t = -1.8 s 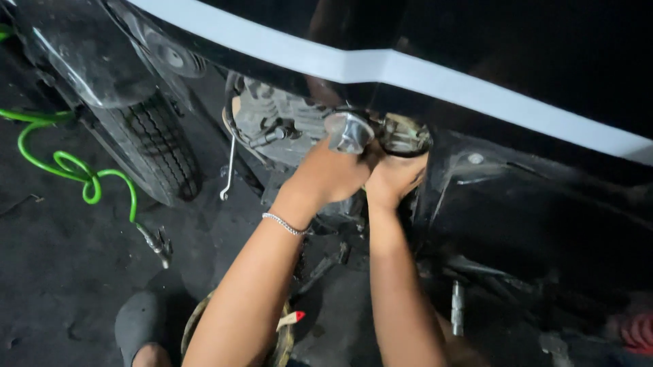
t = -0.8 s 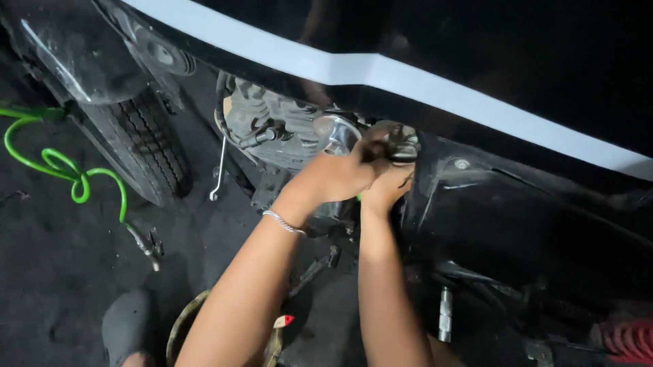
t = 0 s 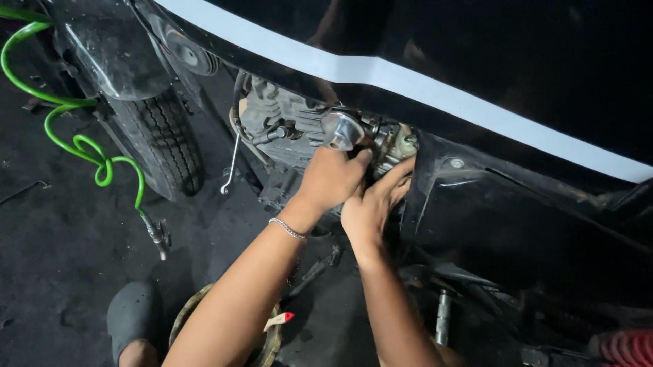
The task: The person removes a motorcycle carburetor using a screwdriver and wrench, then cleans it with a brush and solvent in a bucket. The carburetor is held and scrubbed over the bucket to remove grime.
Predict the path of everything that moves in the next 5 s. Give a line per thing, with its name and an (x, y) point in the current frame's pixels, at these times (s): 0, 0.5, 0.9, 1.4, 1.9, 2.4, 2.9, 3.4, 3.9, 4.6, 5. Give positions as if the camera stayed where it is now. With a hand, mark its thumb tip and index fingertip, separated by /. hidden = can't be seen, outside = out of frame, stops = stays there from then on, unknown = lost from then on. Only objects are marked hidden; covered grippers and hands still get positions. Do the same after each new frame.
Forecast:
metal carburetor with fuel hose and filter: (390, 153) (388, 153) (386, 171) (383, 171) (383, 176) (371, 173) (329, 214) (329, 226) (329, 224) (332, 228) (325, 226)
left hand: (368, 152)/(365, 152) (376, 153)/(375, 148) (383, 168)/(370, 159) (377, 171)/(363, 161) (374, 162)/(353, 173) (357, 150)/(332, 172) (321, 196)/(312, 205) (327, 213)/(313, 218) (327, 211)/(314, 216) (327, 211)/(318, 222) (321, 203)/(316, 220)
right hand: (361, 168)/(421, 150) (361, 184)/(403, 158) (347, 220)/(375, 195) (340, 223)/(375, 205) (355, 241)/(386, 224) (328, 268)/(348, 239) (365, 195)/(374, 195) (323, 182)/(359, 199) (327, 184)/(357, 191) (325, 181)/(356, 188) (318, 177)/(350, 198)

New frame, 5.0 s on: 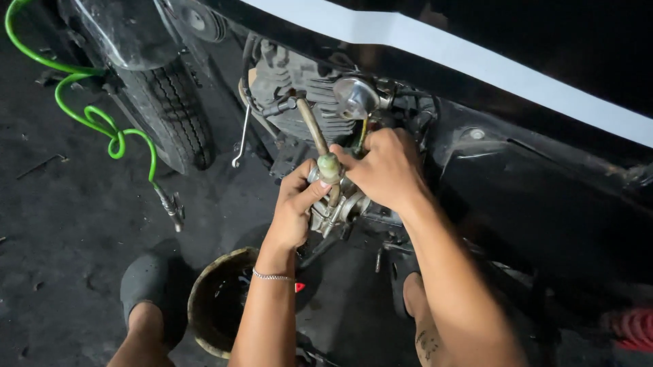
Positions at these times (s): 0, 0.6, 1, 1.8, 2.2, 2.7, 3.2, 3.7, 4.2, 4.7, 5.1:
left hand: (328, 173)/(323, 190) (327, 175)/(325, 184) (332, 179)/(319, 187) (328, 181)/(316, 186) (324, 182)/(312, 187) (325, 181)/(314, 188) (334, 185)/(319, 189) stops
right hand: (326, 147)/(358, 169) (345, 163)/(336, 141) (345, 155)/(340, 140) (340, 159)/(341, 137) (332, 157)/(338, 130) (337, 165)/(337, 140) (336, 171)/(338, 135) (344, 168)/(339, 143) (352, 165)/(348, 136) (342, 167)/(346, 134) (333, 166)/(342, 140)

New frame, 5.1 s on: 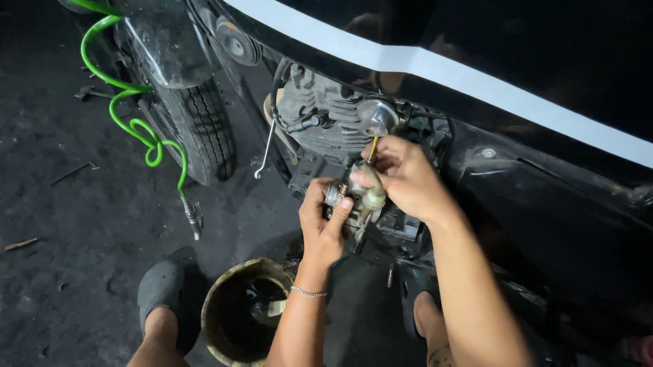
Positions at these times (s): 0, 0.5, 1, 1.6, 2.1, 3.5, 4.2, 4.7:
metal carburetor with fuel hose and filter: (354, 205) (352, 208) (349, 208) (348, 218) (351, 214) (347, 227) (345, 231) (337, 239)
throttle slide with spring and cap: (365, 166) (361, 169) (356, 168) (357, 174) (359, 171) (365, 169) (364, 180) (374, 183)
left hand: (348, 198)/(338, 206) (347, 201)/(340, 204) (347, 198)/(335, 190) (327, 201)/(330, 217) (341, 200)/(340, 202) (335, 187)/(346, 205) (335, 217)/(336, 226) (327, 239)/(323, 240)
right hand: (351, 179)/(360, 155) (354, 184)/(350, 160) (347, 184)/(350, 153) (360, 181)/(347, 154) (350, 179)/(349, 151) (358, 153)/(358, 148) (355, 147)/(354, 148) (370, 140)/(370, 147)

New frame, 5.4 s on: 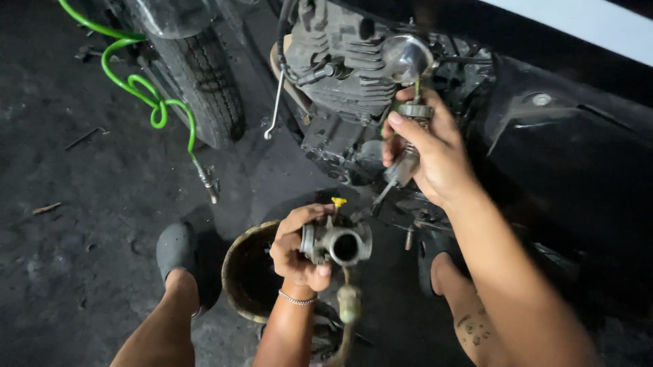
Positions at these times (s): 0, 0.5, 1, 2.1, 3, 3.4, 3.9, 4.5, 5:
metal carburetor with fuel hose and filter: (339, 243) (322, 282) (260, 281) (273, 272) (249, 280) (287, 279) (271, 288) (286, 289) (282, 291)
throttle slide with spring and cap: (410, 143) (424, 130) (408, 124) (419, 118) (419, 118) hidden hidden hidden hidden
black-handled screwdriver: hidden hidden (350, 336) (350, 336) (350, 336) (350, 336) (350, 336) (347, 337) (343, 316)
dirty yellow bucket: (271, 272) (271, 272) (271, 272) (271, 272) (272, 270) (275, 280) (273, 286) stops
left hand: (331, 271)/(308, 246) (310, 316)/(287, 278) (234, 271)/(243, 273) (256, 272)/(254, 256) (230, 258)/(250, 253) (267, 258)/(299, 265) (253, 268)/(276, 271) (269, 267)/(291, 273) (265, 274)/(288, 276)
right hand: (391, 116)/(400, 98) (407, 143)/(415, 123) (398, 156)/(413, 127) (310, 293)/(315, 254) (304, 320)/(294, 296) (315, 316)/(319, 311) (388, 360)/(391, 348) (355, 347)/(362, 336) (370, 318)/(373, 321)

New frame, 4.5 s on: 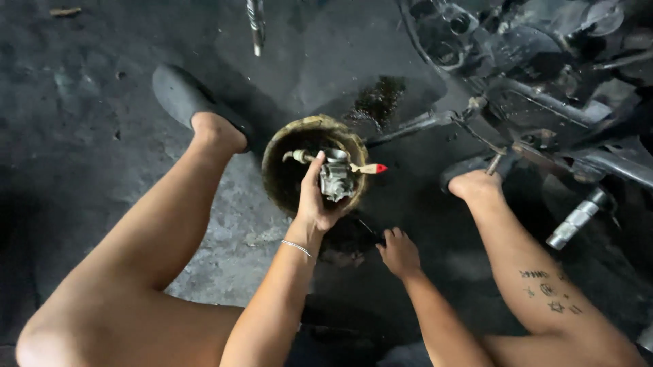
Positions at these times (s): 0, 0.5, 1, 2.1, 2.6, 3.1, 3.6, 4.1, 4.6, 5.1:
metal carburetor with fuel hose and filter: (336, 176) (333, 179) (319, 189) (311, 189) (315, 189) (320, 183) (323, 182) (338, 213) (338, 221) (336, 224)
black-handled screwdriver: (377, 238) (409, 226) (363, 204) (293, 211) (332, 209) (390, 230) (396, 224) (393, 176) (389, 177) (453, 162)
left hand: (323, 148)/(344, 161) (318, 155)/(343, 164) (299, 175)/(329, 170) (284, 168)/(317, 170) (289, 167)/(319, 169) (334, 181)/(326, 173) (340, 172)/(328, 176) (330, 193)/(348, 199) (336, 201)/(358, 205) (327, 218)/(355, 210)
right hand: (378, 246)/(386, 238) (422, 232)/(422, 235) (375, 218)/(379, 217) (322, 211)/(333, 191) (361, 219)/(352, 215) (402, 210)/(396, 216) (420, 196)/(409, 206) (423, 160)/(411, 159) (414, 164)/(404, 163) (503, 147)/(478, 143)

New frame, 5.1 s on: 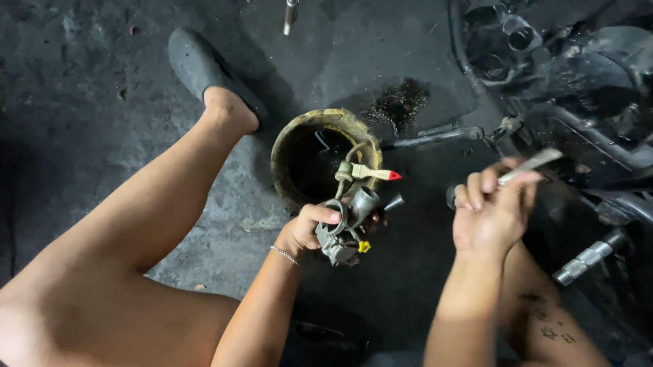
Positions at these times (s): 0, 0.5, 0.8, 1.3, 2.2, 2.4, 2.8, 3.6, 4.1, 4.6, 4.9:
metal carburetor with fuel hose and filter: (344, 226) (339, 228) (340, 229) (340, 232) (346, 226) (344, 232) (339, 241) (338, 240) (341, 239) (344, 242) (348, 246)
black-handled screwdriver: (490, 183) (406, 201) (404, 203) (404, 207) (403, 213) (404, 213) (402, 219) (404, 209) (402, 218) (402, 222) (410, 227)
left hand: (336, 219)/(365, 214) (330, 222)/(367, 217) (333, 223)/(374, 217) (334, 226)/(374, 222) (341, 216)/(349, 221) (341, 223)/(364, 222) (342, 243)/(371, 225) (329, 239)/(371, 230) (337, 240)/(366, 219) (349, 243)/(363, 213) (352, 253)/(376, 222)
right hand: (536, 174)/(508, 165) (448, 207)/(432, 195) (452, 204)/(431, 199) (453, 205)/(430, 203) (455, 220)/(447, 230) (451, 216)/(435, 220) (439, 204)/(427, 209) (454, 206)/(430, 204) (448, 213)/(427, 216) (428, 222)/(418, 223) (421, 231)/(410, 193)

